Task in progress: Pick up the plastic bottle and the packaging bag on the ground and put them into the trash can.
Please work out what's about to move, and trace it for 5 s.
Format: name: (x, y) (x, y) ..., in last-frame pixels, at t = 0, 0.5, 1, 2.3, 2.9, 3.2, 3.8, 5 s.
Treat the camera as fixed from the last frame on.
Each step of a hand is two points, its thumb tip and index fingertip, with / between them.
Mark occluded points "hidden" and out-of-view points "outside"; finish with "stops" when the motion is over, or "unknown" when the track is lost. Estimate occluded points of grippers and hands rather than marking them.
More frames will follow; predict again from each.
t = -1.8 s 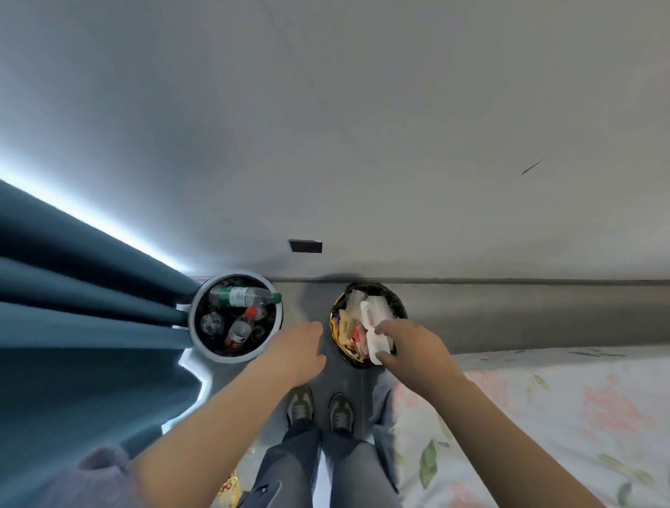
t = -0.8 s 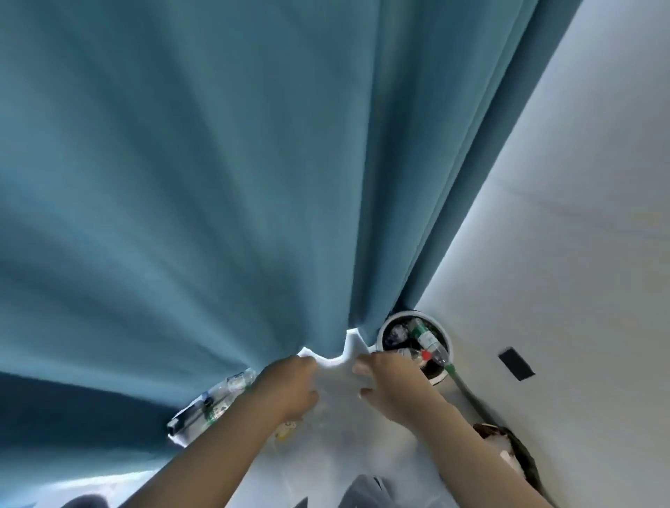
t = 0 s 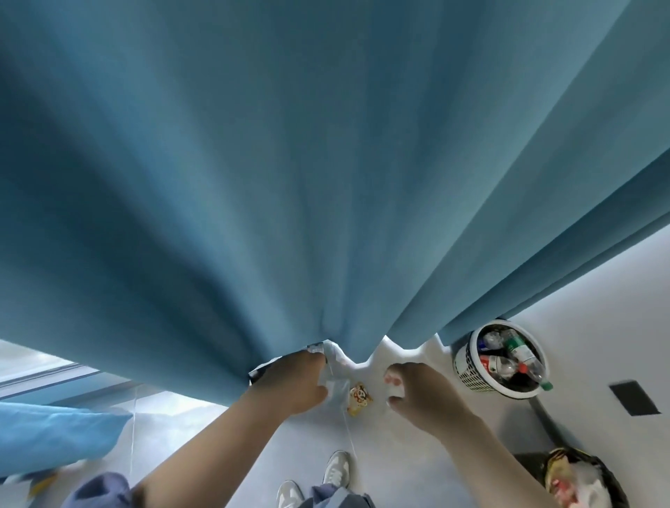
small pink wrapper: hidden hidden hidden (339, 361) (339, 361) (338, 359) (337, 385) (336, 390)
left hand: (324, 379)/(320, 367) (309, 364)/(309, 352) (297, 377)/(300, 370) (302, 378)/(303, 363) (303, 383)/(303, 367) (303, 382)/(303, 366) (304, 383)/(303, 367) (310, 384)/(307, 371)
right hand: (389, 388)/(387, 379) (371, 375)/(367, 364) (345, 403)/(346, 393) (336, 389)/(337, 381) (341, 365)/(343, 359) (339, 365)/(342, 355) (339, 382)/(341, 386) (368, 397)/(371, 390)

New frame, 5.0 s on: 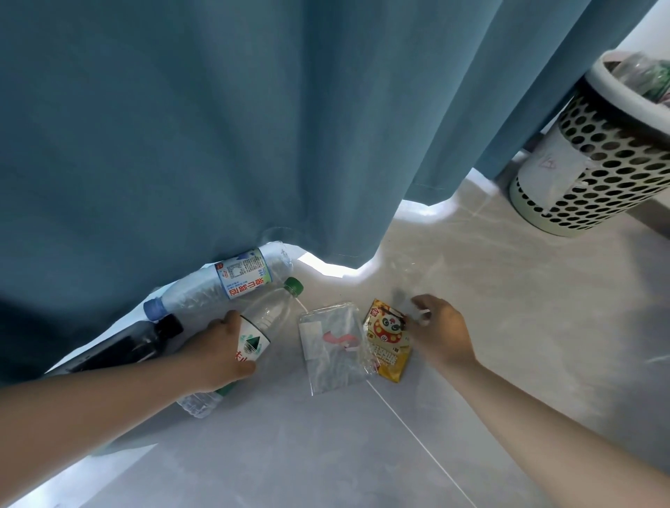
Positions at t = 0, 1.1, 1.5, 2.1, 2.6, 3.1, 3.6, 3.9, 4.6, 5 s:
clear bottle with green cap: (247, 341) (245, 344) (229, 342) (235, 346) (251, 338) (331, 301) hidden hidden hidden hidden
yellow snack packet: (386, 339) (389, 294) (340, 344) (343, 352) (358, 345) (468, 315) hidden hidden hidden hidden
clear plastic bag: (333, 348) (333, 348) (315, 320) (325, 323) (338, 320) (475, 270) hidden hidden hidden hidden
left hand: (258, 356)/(237, 327) (249, 364)/(231, 332) (229, 359)/(210, 332) (237, 364)/(217, 333) (252, 360)/(234, 328) (367, 293)/(324, 273) unknown
right hand: (415, 321)/(412, 304) (385, 296)/(392, 286) (336, 341)/(356, 313) (337, 351)/(357, 320) (354, 339)/(369, 324) (474, 305)/(501, 293) unknown

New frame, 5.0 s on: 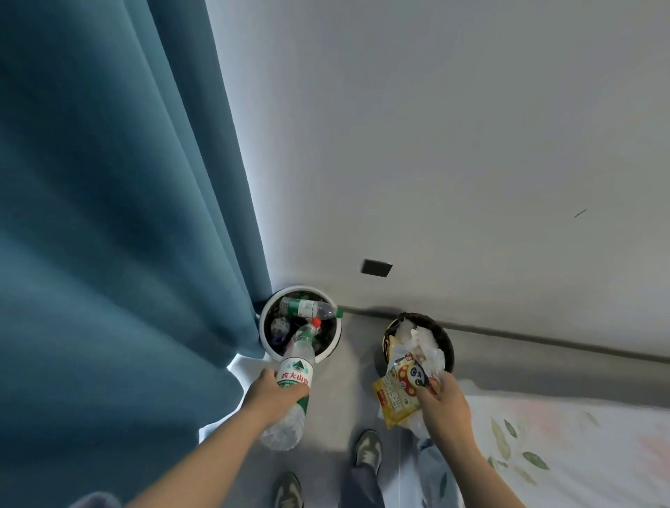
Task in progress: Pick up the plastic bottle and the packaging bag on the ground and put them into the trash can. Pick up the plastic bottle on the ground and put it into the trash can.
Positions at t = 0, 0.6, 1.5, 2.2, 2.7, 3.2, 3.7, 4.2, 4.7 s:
clear bottle with green cap: (294, 379) (303, 343) (311, 328) (306, 330) stops
yellow snack packet: (402, 388) (395, 334) (388, 344) (434, 347) (393, 330) stops
clear plastic bag: (417, 367) (405, 321) (399, 331) (428, 348) (418, 343) stops
left hand: (306, 385)/(284, 376) (315, 337)/(297, 342) (316, 323)/(305, 322) (375, 327)/(371, 319) (379, 332)/(374, 325) (382, 323)/(377, 315) (388, 317)/(378, 307) (322, 372)/(308, 367) outside
right hand: (420, 388)/(425, 383) (407, 324)/(408, 320) (396, 333)/(397, 329) (443, 340)/(447, 344) (429, 343)/(439, 338) (433, 341)/(435, 335) (435, 326)/(432, 317) (374, 344)/(359, 329) outside

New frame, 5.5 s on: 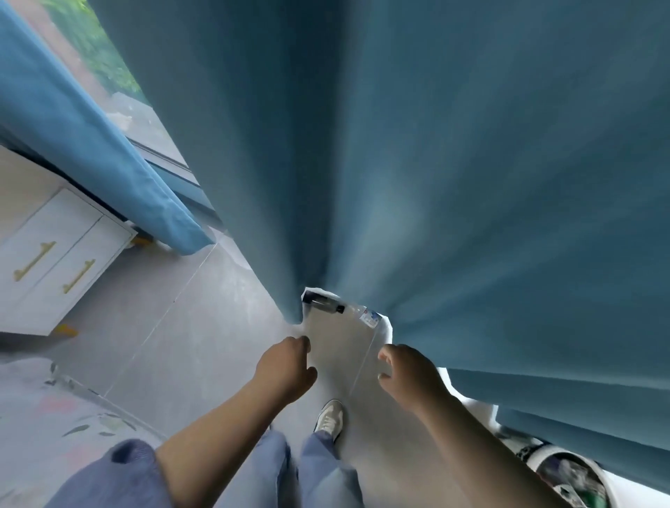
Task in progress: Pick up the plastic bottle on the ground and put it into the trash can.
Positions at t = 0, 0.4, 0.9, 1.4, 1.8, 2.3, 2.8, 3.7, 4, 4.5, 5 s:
clear bottle with blue cap: (364, 315) (364, 315) (364, 315) (364, 315) (364, 315) (355, 324) (355, 337) (439, 422) outside outside outside
dark bottle with black cap: (322, 302) (322, 302) (322, 302) (322, 302) (322, 302) (319, 312) (321, 329) (365, 389) (438, 449) outside outside
left hand: (310, 363)/(306, 345) (305, 350)/(302, 338) (312, 336)/(312, 327) (317, 329)/(317, 319) (324, 320)/(326, 298) (316, 321)/(322, 303) (322, 336)/(316, 325) (371, 399)/(355, 385) (454, 474)/(437, 444) outside outside
right hand: (380, 370)/(378, 352) (363, 353)/(364, 340) (355, 348)/(360, 338) (351, 344)/(358, 327) (353, 335)/(363, 316) (353, 343)/(367, 324) (353, 352)/(365, 342) (415, 442)/(440, 443) outside outside outside

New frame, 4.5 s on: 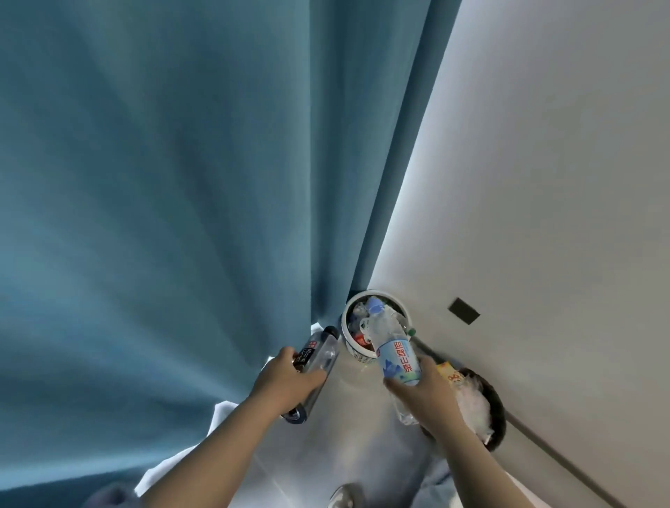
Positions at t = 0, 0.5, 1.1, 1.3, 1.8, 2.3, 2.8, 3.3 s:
clear bottle with blue cap: (395, 354) (430, 331) (425, 328) (423, 332) (413, 334) (403, 326) (397, 323) (395, 324)
dark bottle with black cap: (312, 367) (356, 317) (366, 313) (369, 322) (376, 329) (382, 326) (377, 328) (375, 326)
left hand: (323, 366)/(302, 360) (367, 316)/(349, 312) (374, 311)/(360, 309) (375, 322)/(363, 320) (381, 326)/(371, 326) (383, 324)/(375, 320) (379, 325)/(372, 323) (374, 324)/(368, 321)
right hand: (384, 378)/(407, 366) (418, 342)/(438, 346) (417, 334)/(434, 340) (416, 337)/(431, 340) (408, 338)/(420, 341) (403, 329)/(414, 332) (400, 322)/(404, 323) (396, 328)/(402, 326)

